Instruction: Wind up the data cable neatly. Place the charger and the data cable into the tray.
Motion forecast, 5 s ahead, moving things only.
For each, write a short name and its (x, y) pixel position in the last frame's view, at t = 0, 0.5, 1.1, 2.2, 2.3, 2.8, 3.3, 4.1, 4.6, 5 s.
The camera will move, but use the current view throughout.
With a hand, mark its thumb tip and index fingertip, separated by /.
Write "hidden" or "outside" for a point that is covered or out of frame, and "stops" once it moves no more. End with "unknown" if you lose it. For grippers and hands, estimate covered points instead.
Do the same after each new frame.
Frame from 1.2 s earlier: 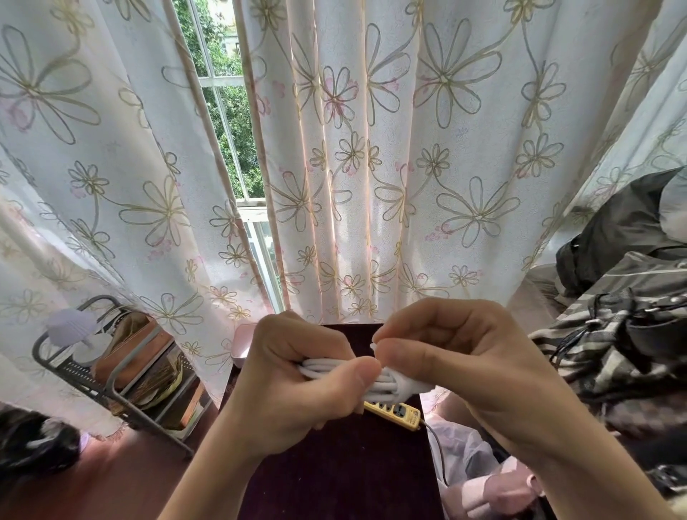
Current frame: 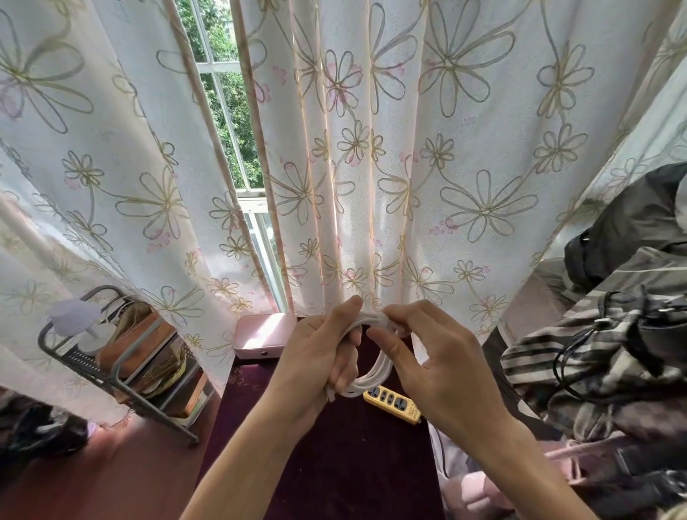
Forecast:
coiled white data cable: (363, 355) (367, 359) (354, 454) outside outside (376, 502) outside outside outside outside
white charger plug: hidden (266, 406) (266, 406) (282, 435) (286, 454) outside outside outside outside outside
left hand: (357, 302)/(355, 350) (364, 307)/(348, 355) (324, 424)/(353, 451) (283, 448)/(279, 456) (290, 470)/(287, 480) outside outside outside outside outside
right hand: (374, 334)/(377, 318) (382, 343)/(372, 358) (367, 453)/(360, 470) outside outside (388, 497)/(390, 514) outside outside outside outside

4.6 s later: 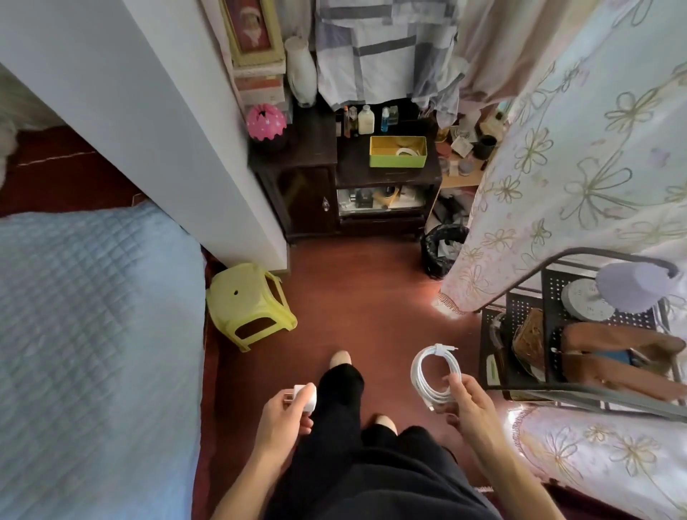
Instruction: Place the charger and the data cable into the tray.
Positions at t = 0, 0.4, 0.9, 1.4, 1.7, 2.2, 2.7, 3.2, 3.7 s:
coiled white data cable: (436, 375) (417, 290) (436, 213) (439, 143) (429, 120) (417, 106) (408, 136) (405, 148) (404, 138)
white charger plug: (305, 398) (298, 285) (349, 197) (356, 142) (349, 116) (371, 86) (381, 116) (380, 130) (383, 134)
left hand: (308, 390)/(309, 406) (304, 282)/(302, 297) (353, 194)/(350, 207) (358, 142)/(356, 152) (351, 116)/(348, 124) (374, 94)/(371, 95) (382, 125)/(379, 129) (383, 135)/(379, 140) (386, 134)/(378, 139)
right hand: (450, 379)/(441, 393) (430, 295)/(418, 304) (446, 215)/(437, 222) (448, 143)/(440, 156) (438, 122)/(429, 128) (426, 108)/(427, 107) (417, 129)/(416, 135) (414, 143)/(414, 147) (413, 137)/(411, 138)

